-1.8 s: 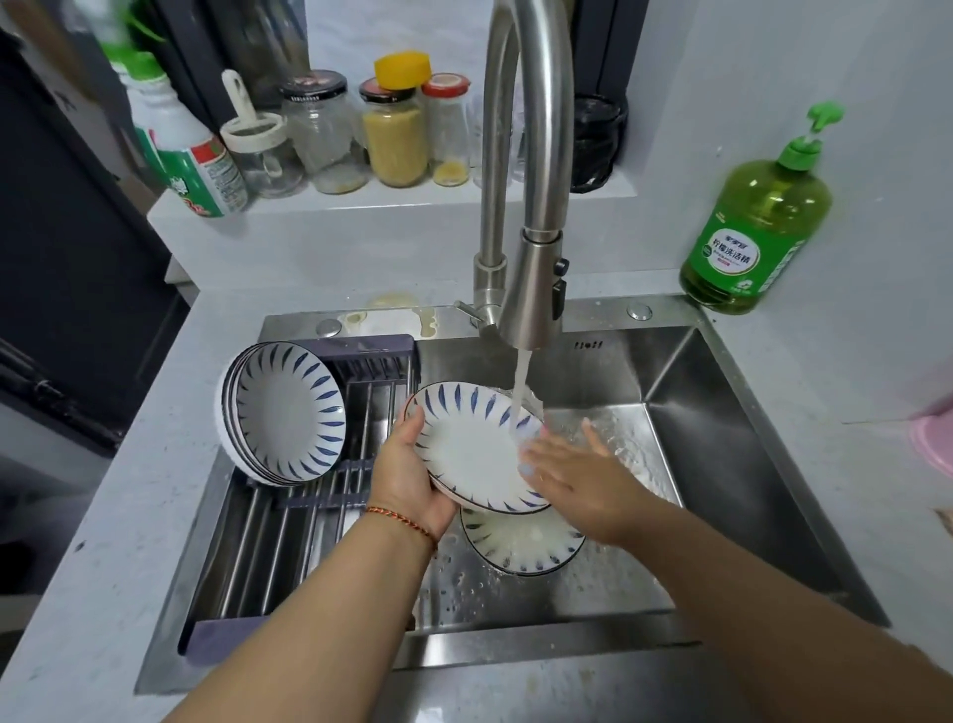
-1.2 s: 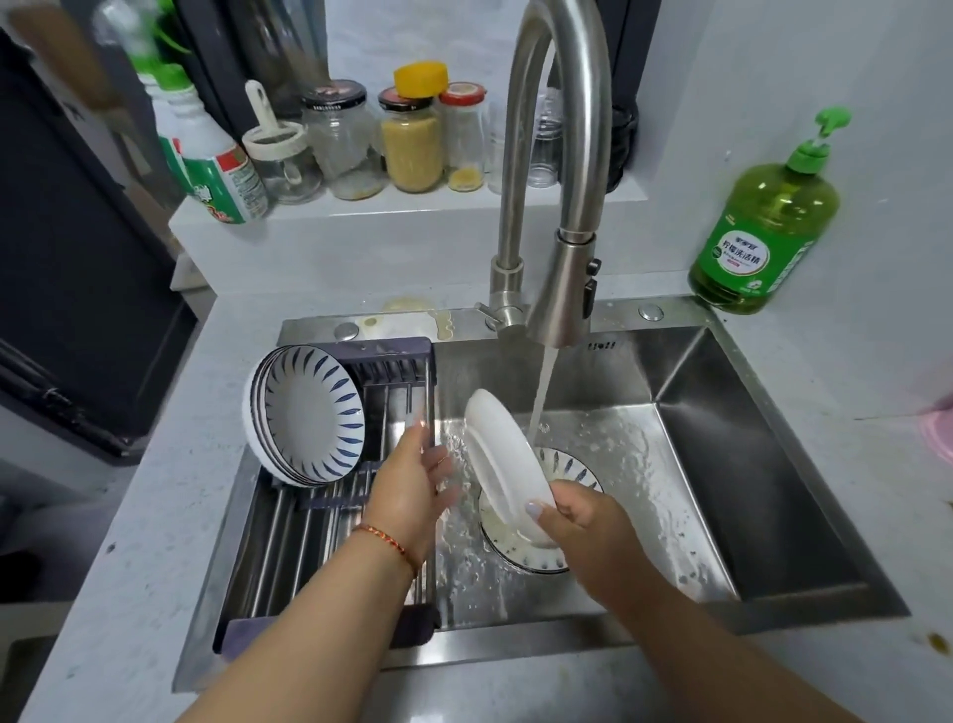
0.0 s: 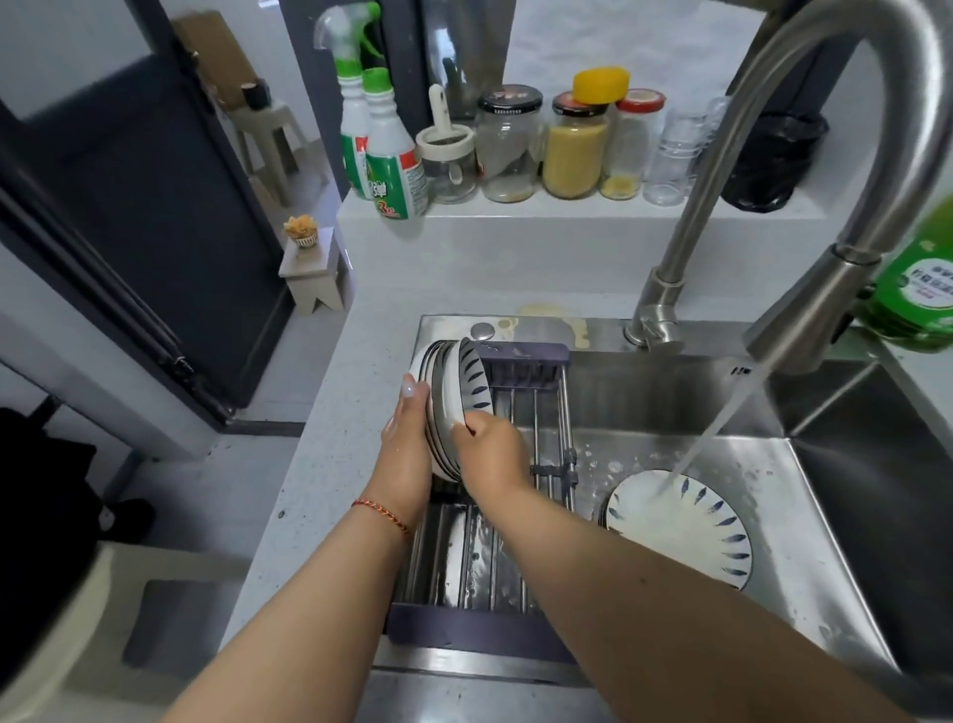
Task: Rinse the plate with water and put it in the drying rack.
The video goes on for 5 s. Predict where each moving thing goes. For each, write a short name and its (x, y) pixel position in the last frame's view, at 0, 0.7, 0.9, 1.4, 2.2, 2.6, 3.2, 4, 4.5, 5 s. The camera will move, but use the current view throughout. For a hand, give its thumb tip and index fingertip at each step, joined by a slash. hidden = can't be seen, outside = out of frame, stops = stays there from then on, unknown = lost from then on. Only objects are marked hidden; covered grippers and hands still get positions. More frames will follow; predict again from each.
white plate with blue petal rim: (679, 534) (679, 534) (679, 534) (679, 534) (693, 525) (712, 485) (716, 469) (709, 481) (709, 461) (698, 482)
left hand: (411, 378)/(420, 368) (405, 384)/(411, 368) (478, 405)/(478, 376) (644, 541)/(635, 527) (659, 564)/(640, 563) (619, 487)/(631, 494) (641, 453)/(659, 449) (653, 452)/(674, 448) (647, 439)/(673, 454) (647, 449)/(663, 446)
right hand: (453, 420)/(468, 450) (445, 429)/(431, 426) (532, 453)/(519, 458) (748, 586)/(755, 589) (743, 553)/(738, 556) (763, 542)/(766, 543) (826, 504)/(798, 499) (739, 481)/(729, 453) (691, 486)/(643, 456) (759, 498)/(727, 466)

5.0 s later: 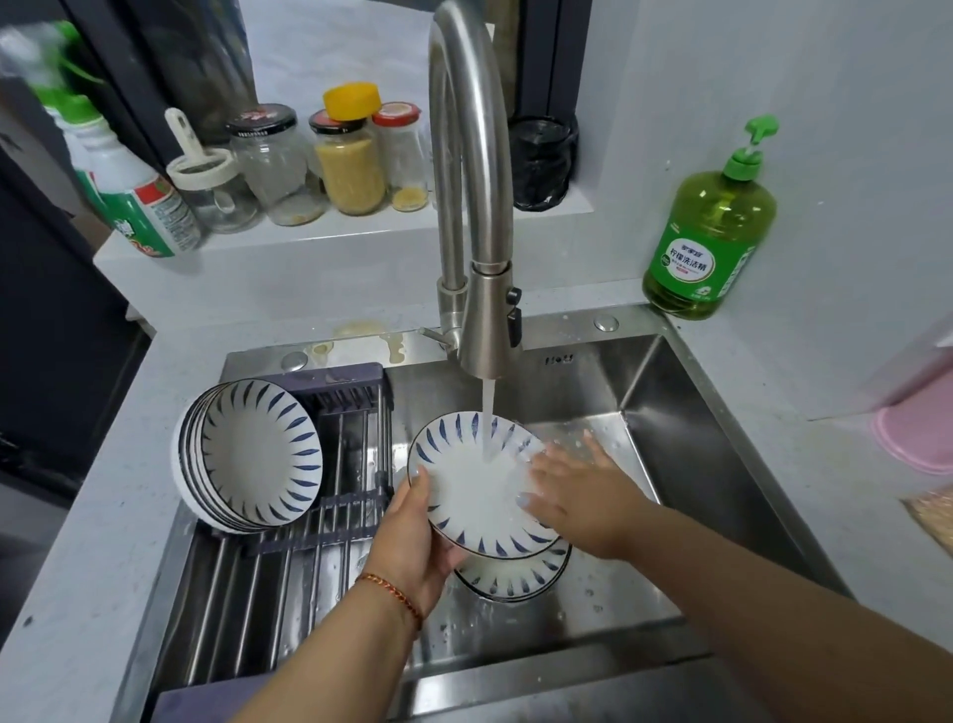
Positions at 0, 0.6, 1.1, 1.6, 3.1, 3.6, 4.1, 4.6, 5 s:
white plate with blue petal rim: (485, 484) (507, 455) (508, 444) (519, 455) (473, 516) (469, 448) (515, 452) (526, 466) (513, 480)
left hand: (427, 464)/(452, 455) (446, 417)/(480, 426) (513, 426)/(487, 400) (467, 426)/(474, 429) (474, 504)/(464, 469) (445, 422)/(444, 416) (464, 415)/(456, 416) (459, 442)/(472, 456) (447, 415)/(492, 426)
right hand: (519, 494)/(521, 460) (520, 510)/(502, 486) (517, 483)/(508, 491) (553, 456)/(534, 448) (439, 395)/(430, 414) (542, 402)/(493, 408) (583, 430)/(543, 418) (527, 448)/(537, 443) (470, 527)/(455, 489)

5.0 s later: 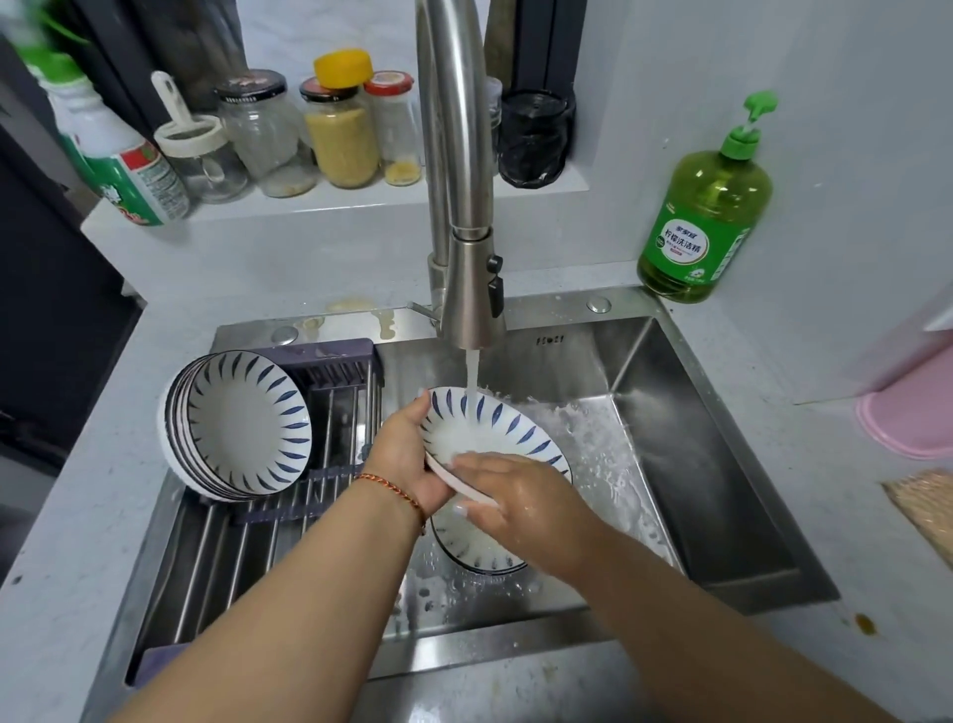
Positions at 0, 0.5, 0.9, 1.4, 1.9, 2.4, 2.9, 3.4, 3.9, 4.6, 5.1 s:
white plate with blue petal rim: (493, 450) (480, 443) (463, 431) (500, 427) (504, 475) (436, 502) (266, 394) (251, 416) stops
left hand: (433, 388)/(478, 401) (424, 407)/(453, 393) (415, 402)/(426, 384) (457, 404)/(478, 404) (401, 446)/(404, 436) (343, 457)/(355, 440) (146, 393)/(175, 386) (117, 394)/(158, 383) (240, 431)/(263, 413) (427, 570)/(423, 546) (427, 568)/(420, 552)
right hand: (450, 497)/(438, 461) (449, 434)/(449, 381) (478, 517)/(468, 466) (521, 435)/(508, 425) (539, 457)/(527, 456) (431, 492)/(419, 492) (245, 418)/(239, 428) (207, 432)/(207, 464) (302, 458)/(307, 489) (538, 540)/(545, 544) (498, 534)/(518, 509)

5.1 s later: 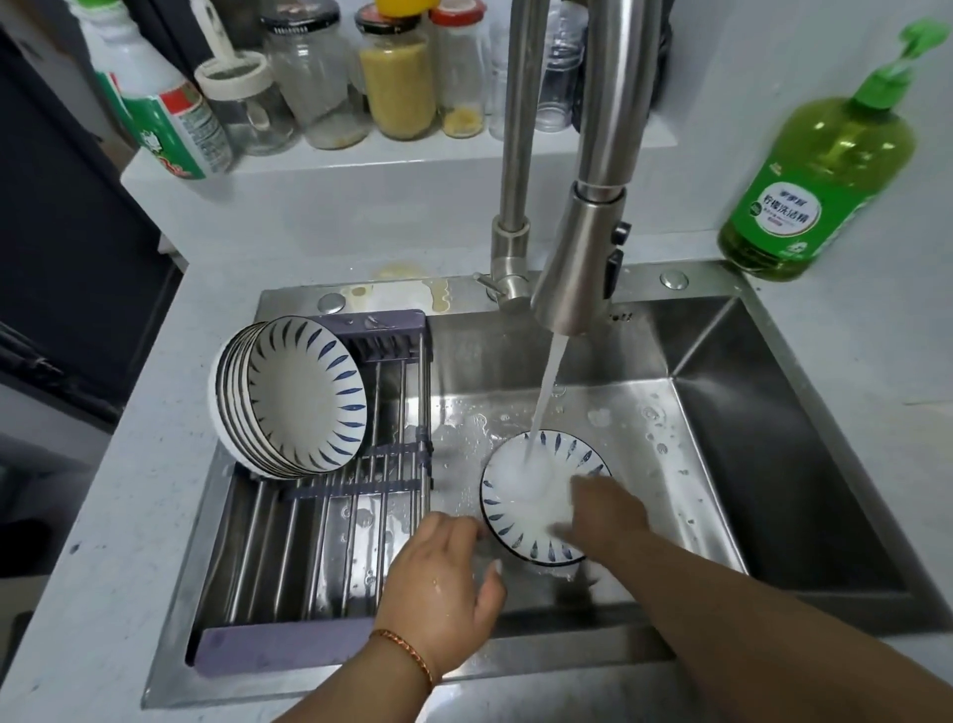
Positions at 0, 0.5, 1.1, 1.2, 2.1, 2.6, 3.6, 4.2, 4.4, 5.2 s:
white plate with blue petal rim: (546, 498) (546, 498) (546, 498) (545, 497) (550, 493) (553, 453) (560, 440) (596, 445) (584, 429) (509, 403)
left hand: (492, 566)/(483, 547) (492, 570)/(482, 550) (504, 561)/(496, 548) (499, 530)/(495, 515) (497, 511)/(512, 525) (484, 431)/(516, 433) (496, 395)/(517, 408) (553, 353)/(564, 370) (528, 360)/(537, 374) (482, 382)/(476, 381)
right hand: (554, 525)/(575, 499) (537, 510)/(547, 494) (619, 478)/(622, 475) (617, 478)/(619, 476) (619, 508)/(620, 497) (594, 497)/(592, 478) (577, 524)/(554, 487) (575, 458)/(571, 454) (600, 439)/(577, 420) (580, 390)/(543, 383)

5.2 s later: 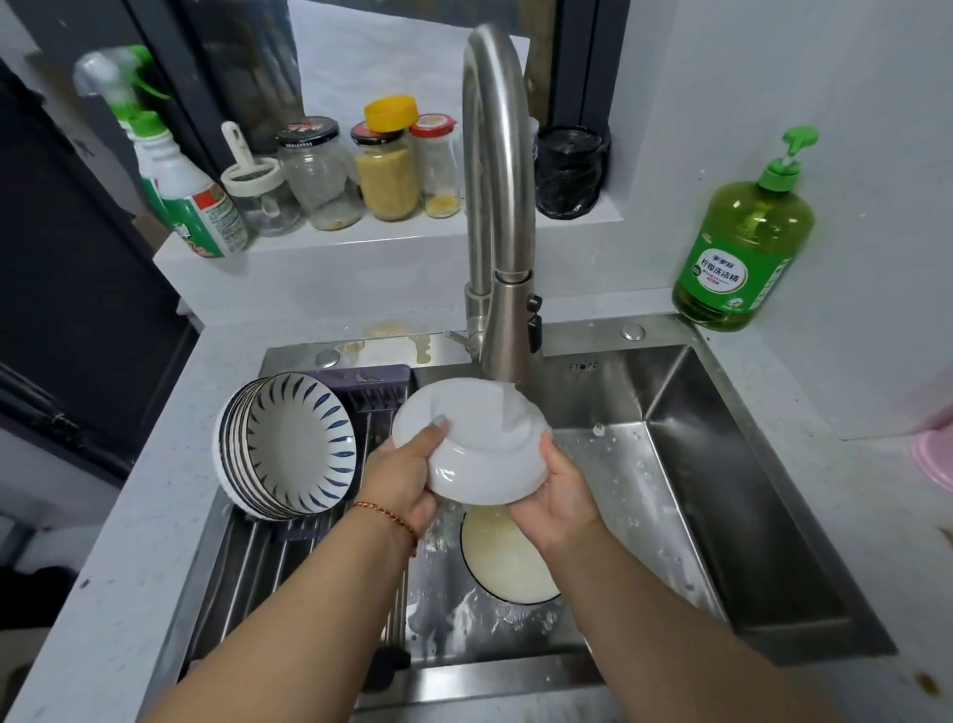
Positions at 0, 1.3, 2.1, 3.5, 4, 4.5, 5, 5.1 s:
white plate with blue petal rim: (471, 441) (490, 475) (501, 444) (305, 426) (300, 431) (307, 441) stops
left hand: (451, 425)/(448, 424) (424, 430)/(470, 420) (457, 387)/(501, 403) (241, 460)/(234, 424) (189, 436)/(250, 424) (273, 456)/(302, 450) (437, 567)/(438, 546) (437, 566)/(437, 549)
right hand: (537, 430)/(504, 424) (441, 460)/(444, 412) (518, 498)/(497, 488) (285, 443)/(285, 443) (257, 439)/(271, 478) (390, 495)/(410, 533) (564, 567)/(577, 583) (574, 583)/(577, 596)

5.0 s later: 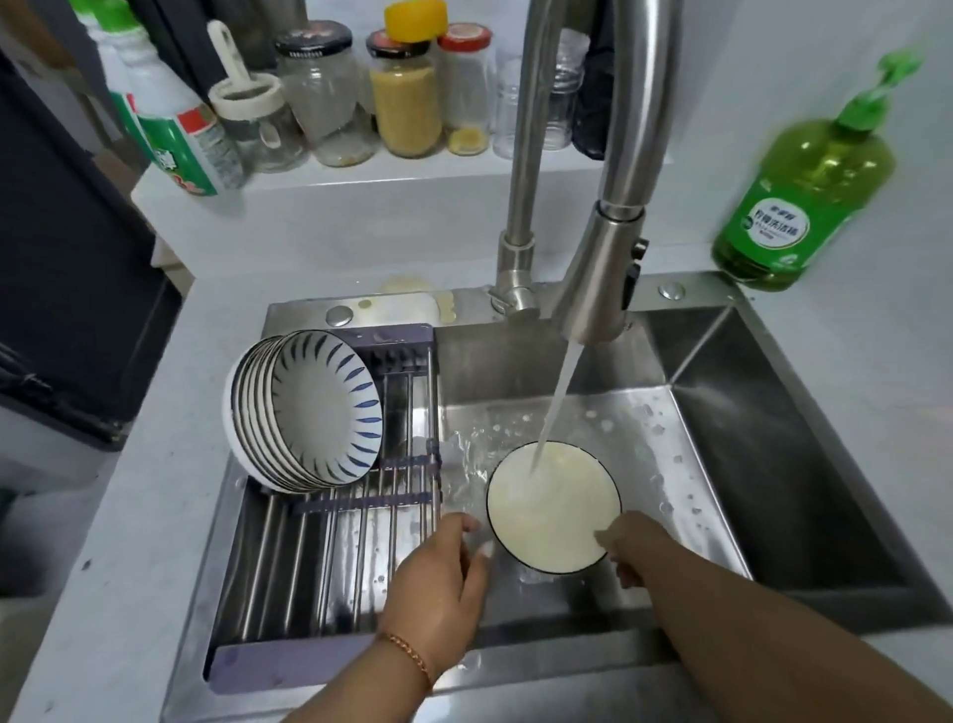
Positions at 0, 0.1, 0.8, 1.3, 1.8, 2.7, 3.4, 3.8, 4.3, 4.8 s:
plain cream plate with dark rim: (554, 507) (555, 506) (551, 495) (567, 443) (573, 458) (569, 444) (589, 442) (597, 417) (575, 395) (555, 441)
left hand: (482, 543)/(481, 521) (484, 543)/(480, 525) (479, 538)/(473, 543) (482, 440)/(505, 433) (488, 434)/(510, 434) (491, 415)/(512, 424) (576, 410)/(551, 404) (547, 396)/(567, 404) (489, 391)/(502, 382) (487, 414)/(490, 410)
right hand: (596, 535)/(612, 552) (605, 551)/(609, 564) (605, 537)/(600, 542) (625, 461)/(630, 485) (536, 500)/(505, 478) (549, 521)/(520, 477) (575, 464)/(563, 464) (599, 414)/(582, 401) (627, 394)/(592, 387) (614, 410)/(583, 404)

